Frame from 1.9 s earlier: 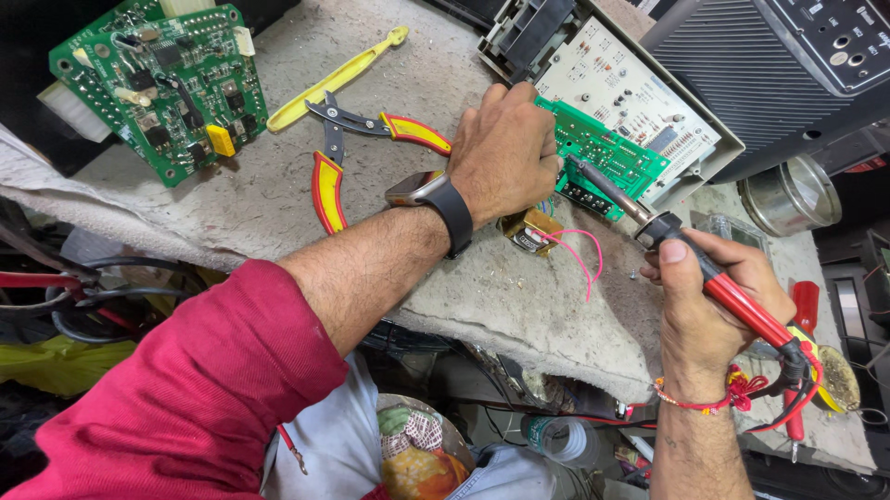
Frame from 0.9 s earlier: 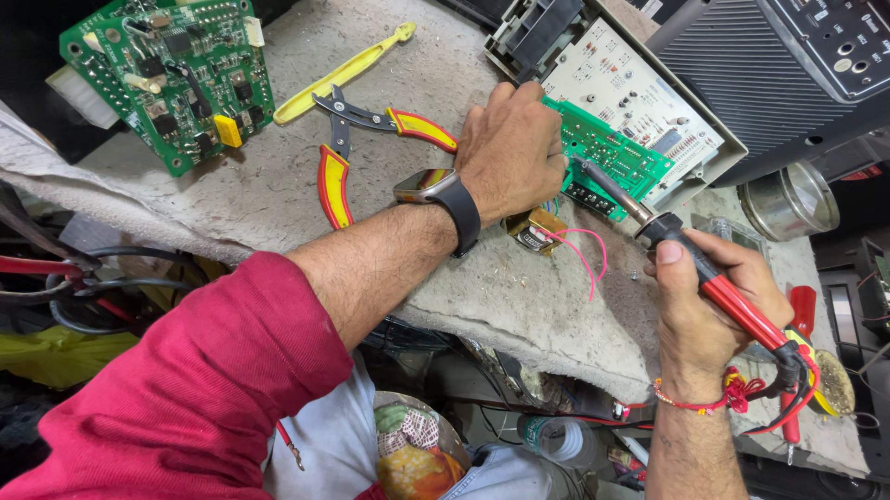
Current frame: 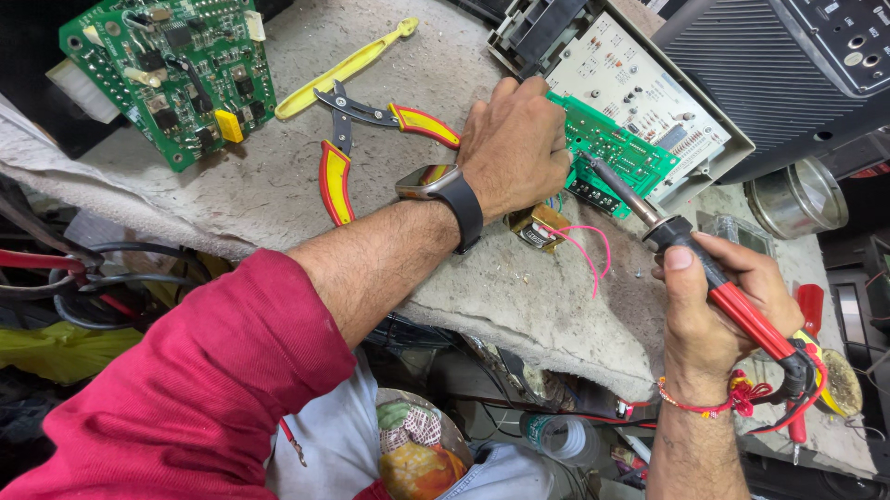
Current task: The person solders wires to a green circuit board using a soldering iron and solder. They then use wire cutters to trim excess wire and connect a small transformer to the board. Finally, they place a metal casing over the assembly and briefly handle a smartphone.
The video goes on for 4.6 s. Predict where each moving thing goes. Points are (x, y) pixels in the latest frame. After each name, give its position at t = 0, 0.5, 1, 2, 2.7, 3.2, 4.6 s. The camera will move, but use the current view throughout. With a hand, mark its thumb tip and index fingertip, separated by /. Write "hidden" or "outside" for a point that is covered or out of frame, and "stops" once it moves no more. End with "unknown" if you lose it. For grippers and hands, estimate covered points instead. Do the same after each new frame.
red and black soldering iron: (694, 256) (685, 254) (682, 254) (704, 262) (707, 267) (708, 270) (728, 277)
left hand: (552, 153)/(546, 156) (551, 155)/(546, 157) (551, 155)/(545, 157) (552, 156)/(545, 157) (551, 154)/(538, 158) (550, 156)/(536, 159) (531, 156)/(553, 163)
right hand: (680, 250)/(705, 245) (673, 246)/(700, 235) (671, 251)/(697, 238) (692, 254)/(719, 247) (693, 263)/(718, 249) (691, 270)/(721, 260) (728, 276)/(744, 270)

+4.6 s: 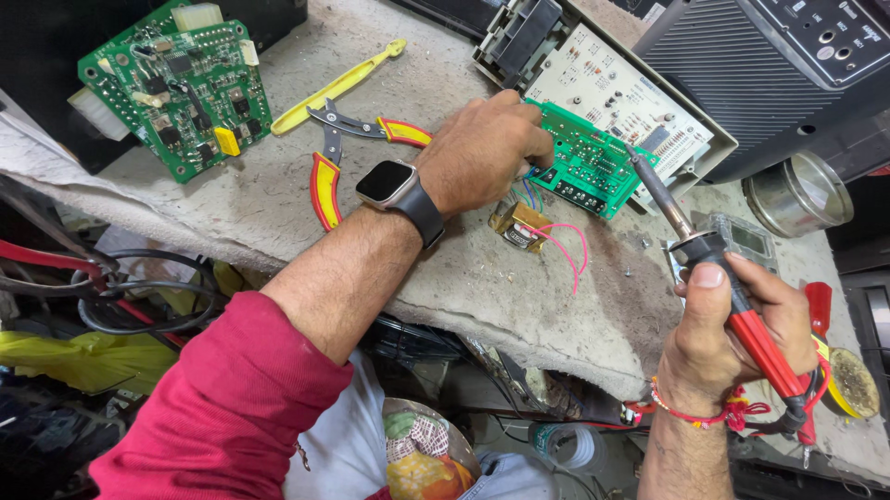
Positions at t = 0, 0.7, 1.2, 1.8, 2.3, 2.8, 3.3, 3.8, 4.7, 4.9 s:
red and black soldering iron: (716, 271) (715, 270) (721, 268) (719, 269) (722, 271) (716, 273) (715, 270) (714, 268) (654, 245) (653, 243)
left hand: (520, 162)/(541, 168) (554, 164)/(561, 161) (542, 159)/(533, 157) (543, 148)/(537, 153) (544, 165)/(543, 154) (540, 156)/(529, 153) (547, 150)/(547, 143) (542, 152)/(544, 149) (531, 152)/(536, 150) (531, 153)/(536, 151)
right hand: (714, 269)/(735, 265) (714, 266)/(733, 263) (716, 266)/(733, 259) (713, 268)/(733, 260) (720, 269)/(739, 260) (716, 271)/(732, 263) (716, 267)/(738, 261) (713, 264)/(736, 258) (633, 245)/(664, 234) (632, 241)/(664, 231)

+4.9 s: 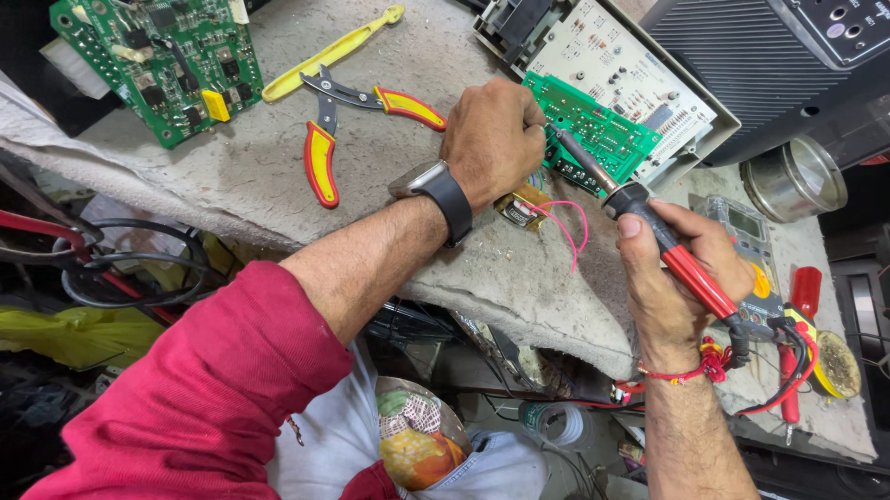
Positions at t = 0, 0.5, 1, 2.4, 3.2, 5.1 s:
red and black soldering iron: (649, 224) (644, 217) (641, 218) (668, 223) (700, 230) outside
left hand: (529, 130)/(534, 128) (531, 127)/(536, 128) (532, 126)/(537, 126) (532, 127)/(537, 127) (525, 120)/(532, 117) (499, 213)/(486, 207)
right hand: (629, 221)/(661, 211) (624, 215)/(656, 208) (614, 216)/(650, 211) (652, 220)/(675, 217) (698, 228)/(715, 218) outside

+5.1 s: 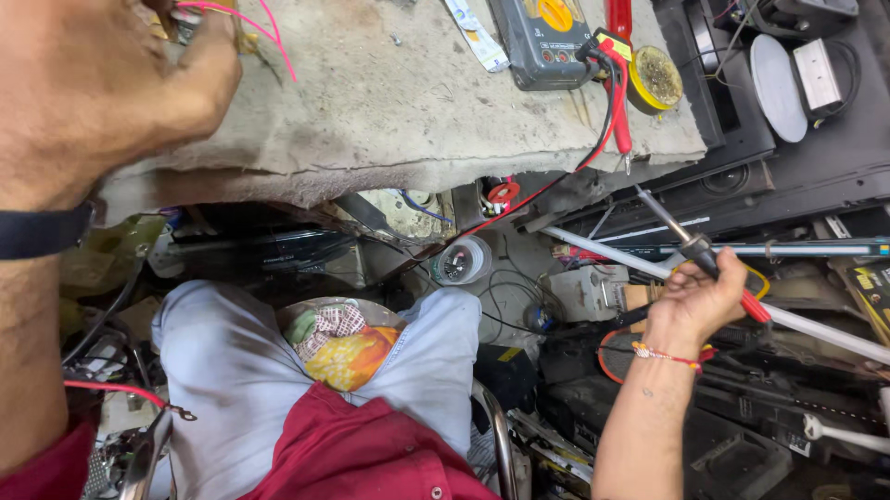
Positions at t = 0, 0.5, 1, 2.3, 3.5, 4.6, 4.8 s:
red and black soldering iron: (702, 257) (687, 239) (616, 195) hidden hidden hidden (592, 187)
red and yellow wire cutters: outside outside outside outside (331, 68) stops
small transformer with pink wires: (188, 25) hidden hidden hidden (244, 4) hidden hidden
right hand: (739, 249)/(716, 257) (715, 226)/(704, 232) (601, 188)/(593, 191) outside (331, 142)/(322, 22) (332, 134)/(312, 23) (343, 144)/(322, 41)

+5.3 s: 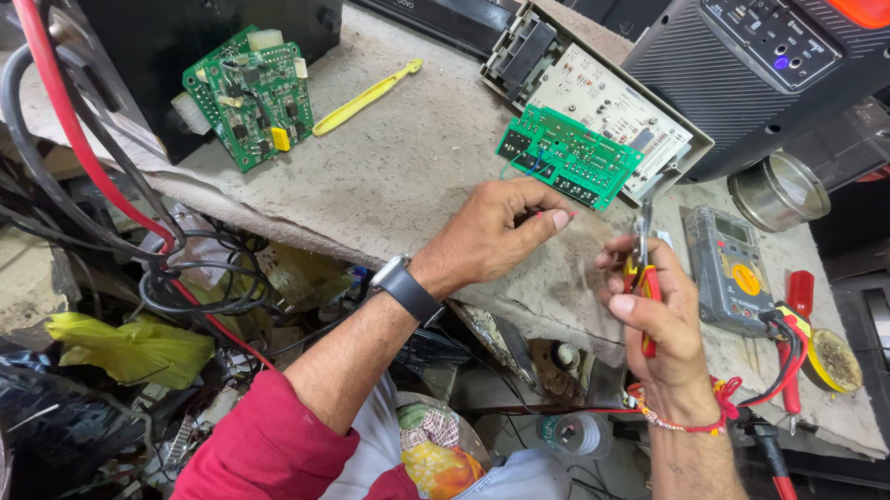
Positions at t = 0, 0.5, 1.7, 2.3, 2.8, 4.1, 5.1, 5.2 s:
red and yellow wire cutters: (642, 267) (606, 282) (589, 274) (588, 277) (586, 277) (644, 249) (583, 269) (583, 268)
left hand: (564, 222)/(569, 214) (560, 214)/(564, 180) (565, 228)/(570, 217) (559, 230)/(561, 220) (560, 228)/(561, 218) (548, 216)/(541, 214) (561, 224)/(575, 206) (559, 224)/(576, 207)
right hand: (626, 302)/(617, 245) (567, 318)/(599, 260) (560, 311)/(579, 268) (560, 313)/(578, 279) (560, 319)/(578, 273) (616, 275)/(628, 249) (555, 307)/(589, 259) (555, 307)/(594, 260)

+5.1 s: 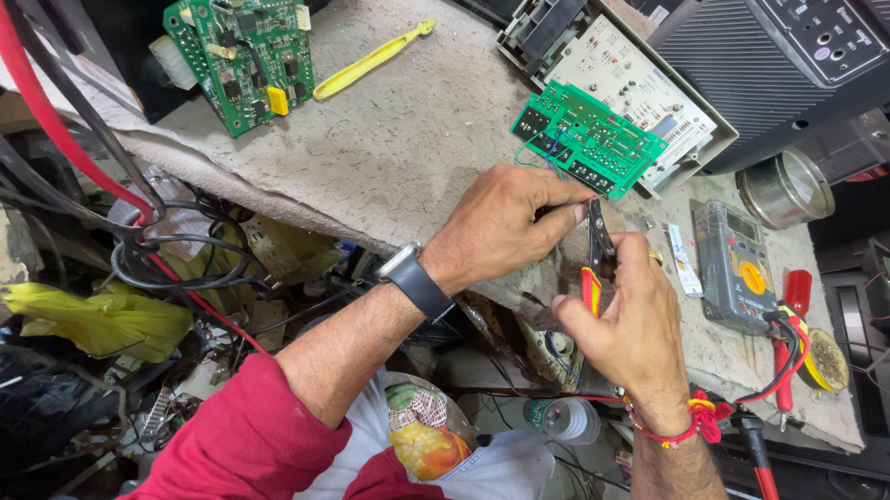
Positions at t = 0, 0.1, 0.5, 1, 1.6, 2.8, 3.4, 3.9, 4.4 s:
red and yellow wire cutters: (595, 261) (595, 260) (594, 261) (590, 258) (592, 255) (392, 47) (386, 80) stops
left hand: (578, 212)/(593, 194) (575, 213)/(594, 195) (574, 214)/(587, 197) (573, 212)/(585, 196) (573, 203)/(579, 197) (564, 215)/(561, 184) (568, 202)/(559, 165) (555, 210)/(559, 174) (527, 186)/(545, 158)
right hand: (562, 298)/(600, 250) (562, 299)/(605, 251) (566, 297)/(604, 264) (566, 295)/(590, 266) (567, 286)/(584, 258) (384, 85)/(436, 35) (414, 39)/outside (661, 226)/(682, 215) (540, 218)/(569, 181)

